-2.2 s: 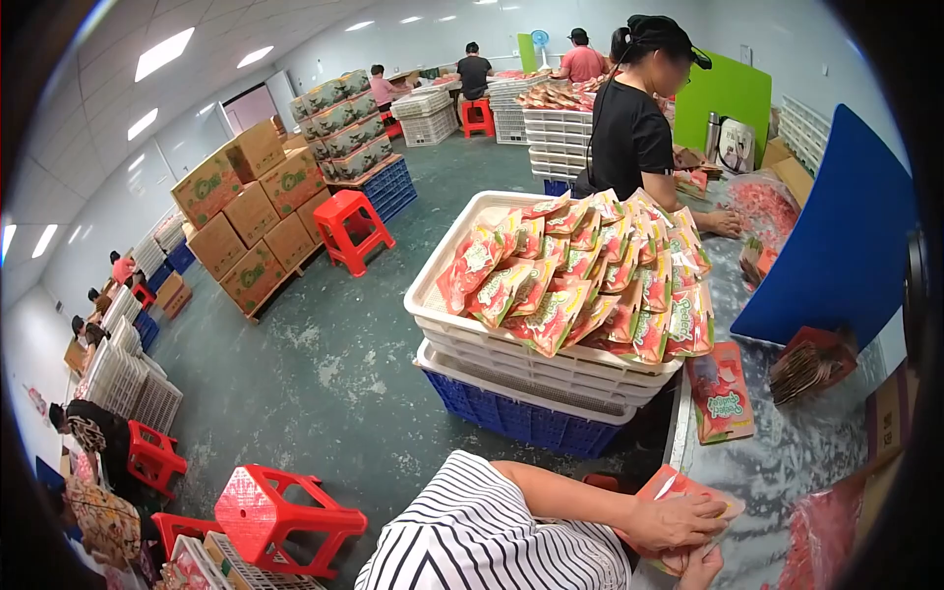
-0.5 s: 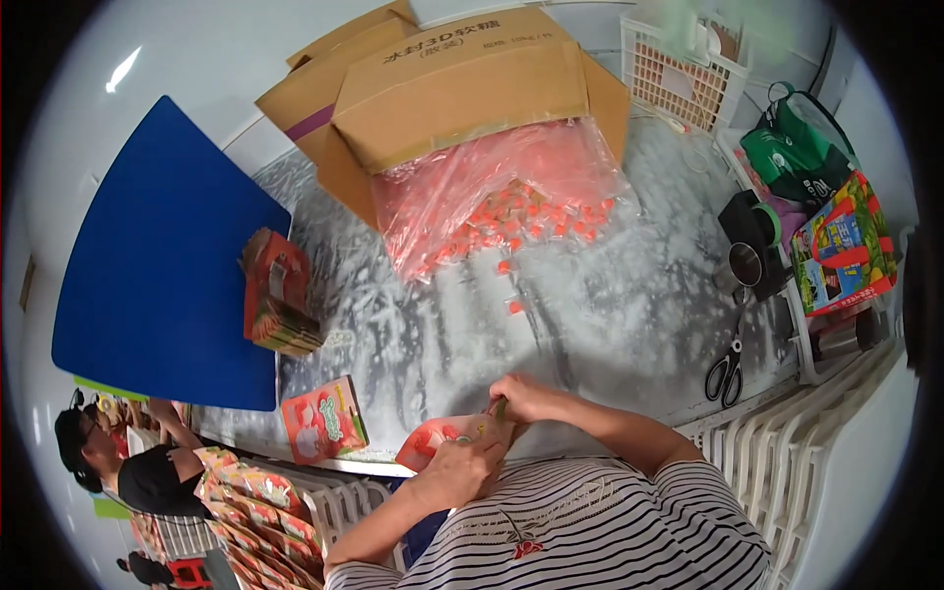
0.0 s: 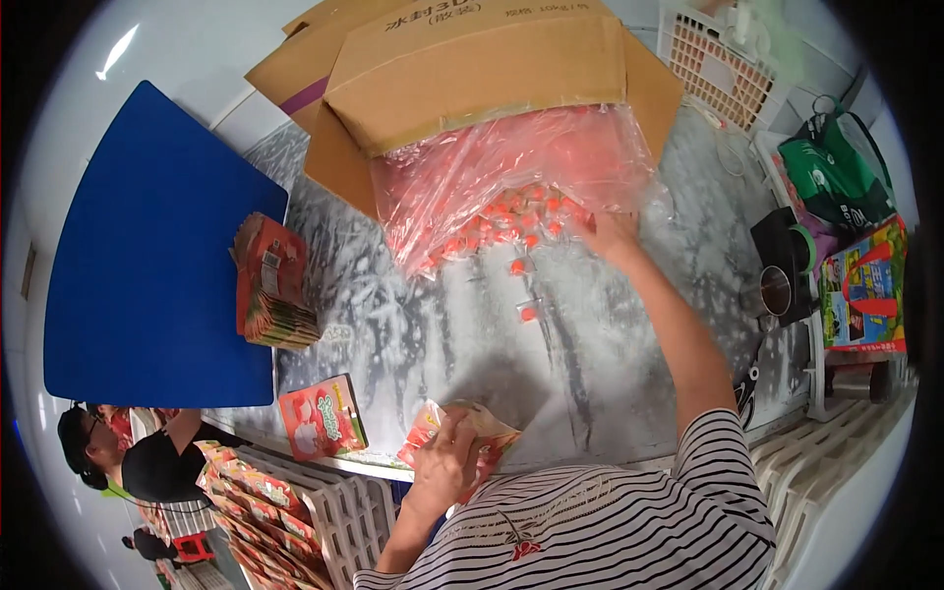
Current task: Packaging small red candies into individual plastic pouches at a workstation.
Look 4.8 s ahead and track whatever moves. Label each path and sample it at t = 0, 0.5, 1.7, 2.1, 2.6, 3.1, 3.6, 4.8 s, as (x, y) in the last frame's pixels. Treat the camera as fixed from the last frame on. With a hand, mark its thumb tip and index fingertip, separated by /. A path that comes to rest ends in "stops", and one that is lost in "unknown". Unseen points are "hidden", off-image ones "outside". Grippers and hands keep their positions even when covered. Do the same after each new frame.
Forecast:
red Peeled Fudge pouch: (460, 440) (427, 455) (399, 474) (366, 497) (370, 503) (394, 486) (434, 472) (441, 477)
left hand: (476, 445)/(472, 441) (423, 453)/(418, 454) (381, 472)/(373, 460) (336, 501)/(326, 491) (340, 512)/(331, 504) (369, 491)/(361, 482) (431, 466)/(419, 455) (434, 465)/(422, 454)
right hand: (567, 233)/(576, 203) (575, 267)/(572, 256) (543, 391)/(535, 360) (551, 403)/(544, 384) (428, 479)/(399, 464) (480, 349)/(465, 332) (624, 312)/(621, 289) (621, 366)/(617, 345)

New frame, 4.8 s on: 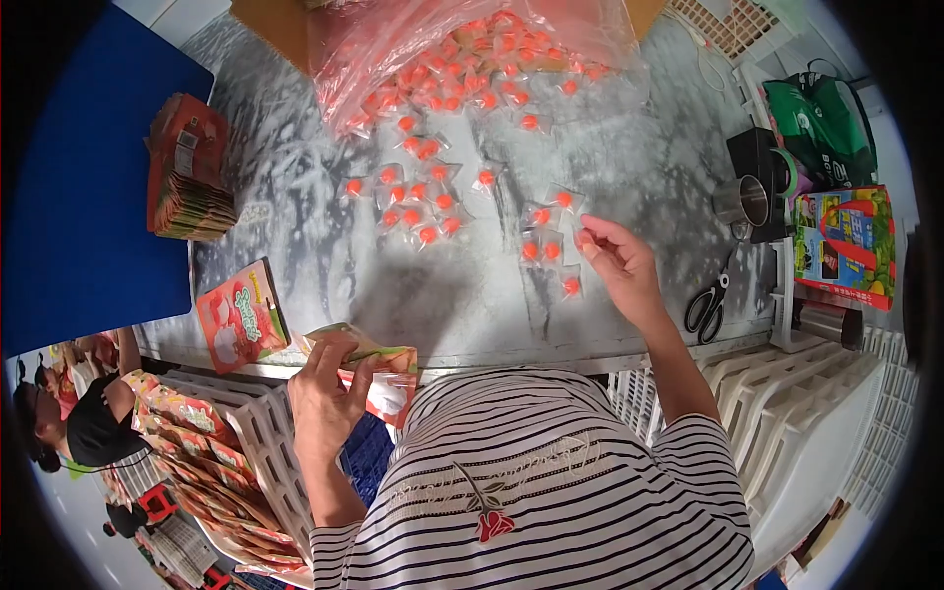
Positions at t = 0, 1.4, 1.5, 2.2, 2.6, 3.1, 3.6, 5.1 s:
red Peeled Fudge pouch: (375, 375) (383, 366) (382, 364) (380, 368) (382, 368) (384, 366) (391, 360) (389, 330)
wrapped red candy: (586, 239) (602, 163) (588, 167) hidden hidden hidden hidden hidden
handful of wrapped red candies: (552, 240) (552, 240) (552, 240) (552, 240) (547, 241) (563, 259) (573, 258) (467, 290)
left hand: (365, 359)/(351, 345) (377, 348)/(361, 334) (375, 348)/(360, 335) (376, 352)/(360, 340) (379, 354)/(362, 342) (381, 352)/(365, 340) (394, 353)/(374, 336) (444, 345)/(432, 329)
right hand: (586, 246)/(582, 222) (622, 153)/(607, 148) (599, 162)/(585, 155) (572, 218)/(571, 171) (533, 274)/(528, 203) (549, 307)/(536, 254) (549, 291)/(551, 255) (433, 306)/(436, 303)

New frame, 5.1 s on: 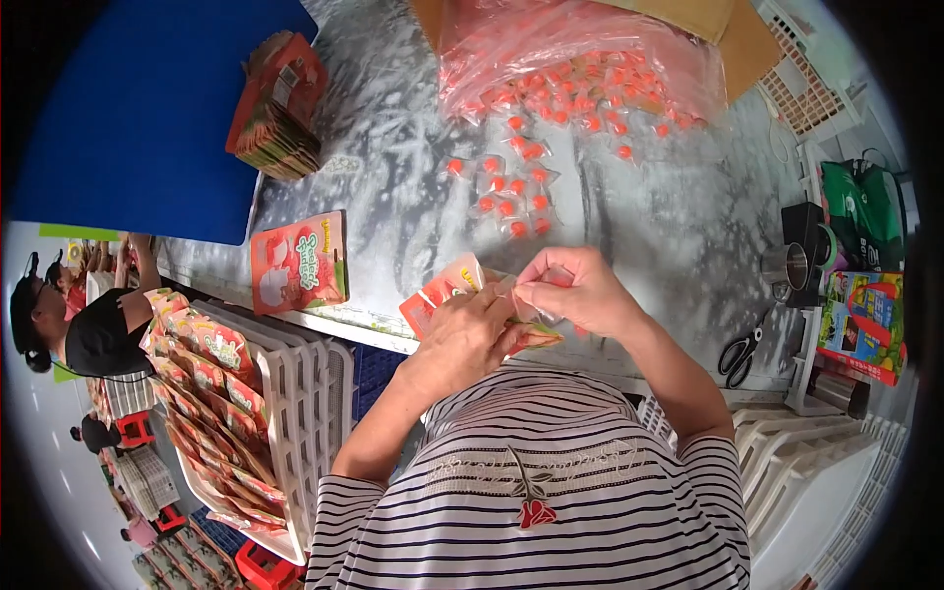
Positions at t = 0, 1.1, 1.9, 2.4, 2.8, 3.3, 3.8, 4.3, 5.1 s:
handful of wrapped red candies: (521, 209) (521, 209) (521, 209) (521, 209) (517, 201) (533, 225) (552, 247) (562, 259) (514, 266)
left hand: (519, 331)/(511, 313) (533, 326)/(531, 315) (500, 332)/(486, 331) (513, 345)/(502, 337) (491, 349)/(485, 338) (500, 342)/(482, 344) (504, 340)/(489, 337) (511, 333)/(495, 331) (524, 317)/(517, 306)
right hand: (523, 291)/(525, 290) (544, 280)/(528, 265) (627, 338)/(634, 324) (521, 314)/(514, 302) (515, 215)/(517, 188) (522, 248)/(518, 219) (543, 269)/(554, 210) (551, 254)/(554, 238) (522, 273)/(506, 244)

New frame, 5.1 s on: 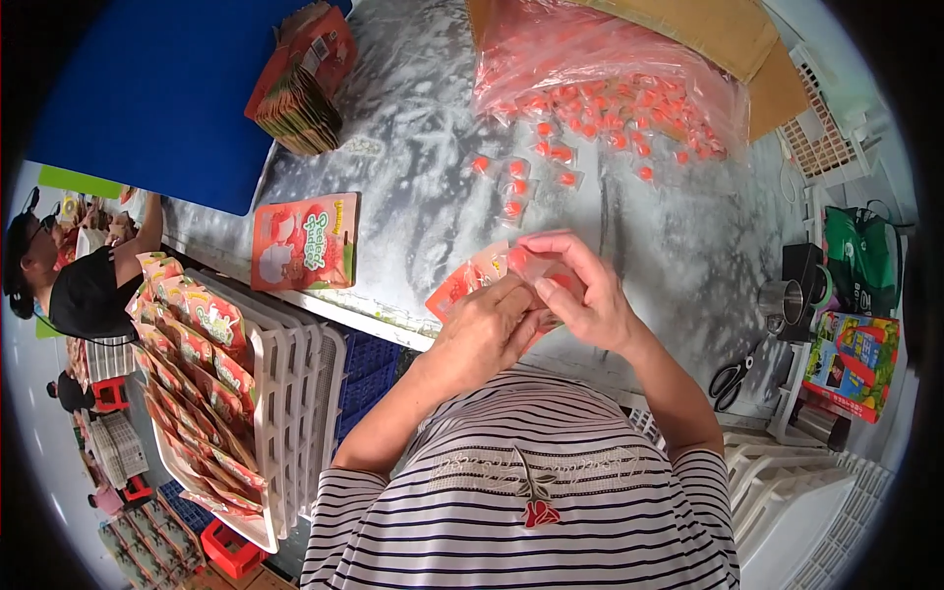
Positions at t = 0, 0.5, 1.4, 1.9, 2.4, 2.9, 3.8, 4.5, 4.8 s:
red Peeled Fudge pouch: (484, 292) (485, 292) (489, 315) (481, 301) (479, 305) (468, 317) (483, 315) (481, 316) (475, 317)
wrapped red candy: (568, 178) (568, 178) (568, 178) (568, 178) (568, 178) (567, 157) (791, 230) hidden hidden
left hand: (540, 321)/(534, 310) (540, 325)/(527, 317) (514, 353)/(505, 347) (524, 338)/(516, 331) (501, 337)/(495, 329) (487, 347)/(477, 342) (480, 337)/(476, 332) (491, 341)/(481, 338) (494, 345)/(480, 341)
right hand: (544, 278)/(532, 247) (552, 278)/(545, 259) (527, 234)/(535, 214) (544, 296)/(545, 274) (555, 260)/(544, 262) (571, 162)/(571, 140) (804, 223)/(797, 223) (615, 211)/(617, 200) (572, 204)/(573, 179)

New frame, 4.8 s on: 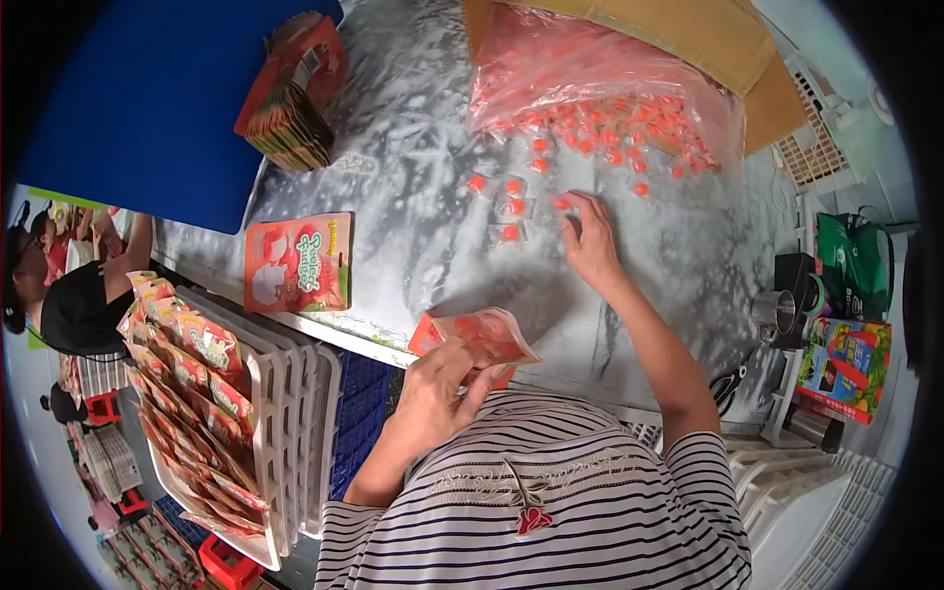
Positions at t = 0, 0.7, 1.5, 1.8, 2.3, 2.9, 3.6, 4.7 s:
red Peeled Fudge pouch: (475, 342) (468, 343) (472, 341) (472, 342) (471, 341) (481, 324) (467, 337) (462, 336)
handful of wrapped red candies: (507, 204) (507, 204) (508, 205) (500, 206) (506, 219) (579, 240) hidden hidden
left hand: (494, 369)/(481, 366) (495, 376)/(483, 370) (496, 372)/(486, 365) (493, 373)/(483, 365) (495, 371)/(487, 364) (507, 350)/(495, 345) (485, 362)/(470, 364) (497, 365)/(482, 363)
right hand: (567, 221)/(567, 196) (549, 178)/(535, 167) (505, 178)/(489, 168) (506, 199)/(483, 187) (486, 245)/(484, 190) (564, 235)/(566, 231) (515, 284)/(520, 279) (510, 252)/(510, 254)

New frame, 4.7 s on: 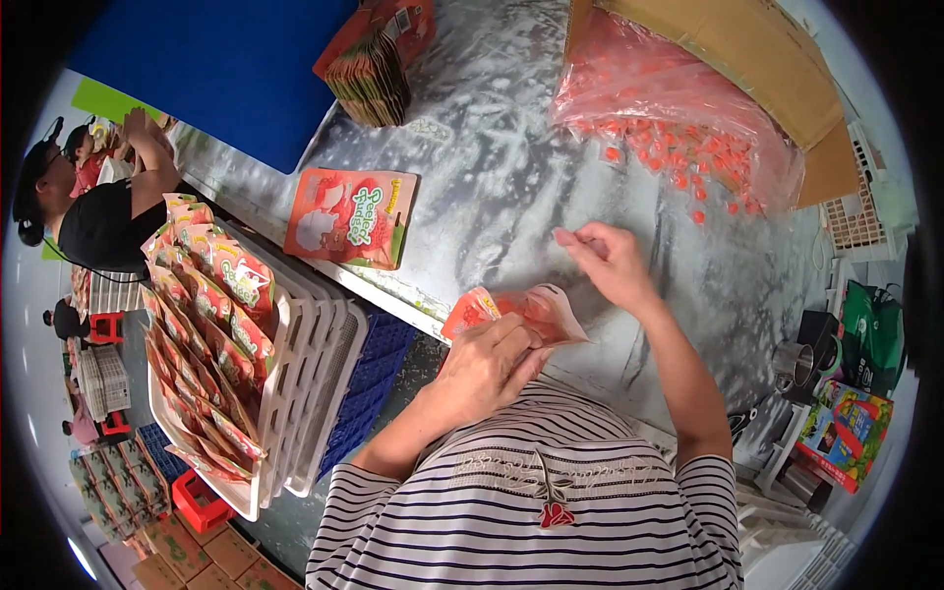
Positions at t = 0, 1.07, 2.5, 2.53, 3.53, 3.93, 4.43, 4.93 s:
red Peeled Fudge pouch: (513, 319) (510, 312) (570, 345) (569, 345) (558, 337) (558, 347) (564, 333) (560, 266)
left hand: (542, 354)/(528, 350) (536, 338)/(534, 329) (562, 336)/(582, 316) (560, 333)/(580, 314) (526, 308)/(535, 300) (535, 320)/(539, 309) (534, 294)/(540, 313) (557, 308)/(497, 232)
right hand: (568, 248)/(568, 250) (539, 318)/(551, 258) (589, 386)/(604, 366) (591, 370)/(609, 354) (618, 294)/(603, 281) (588, 318)/(573, 303) (601, 305)/(584, 305) (621, 255)/(605, 243)

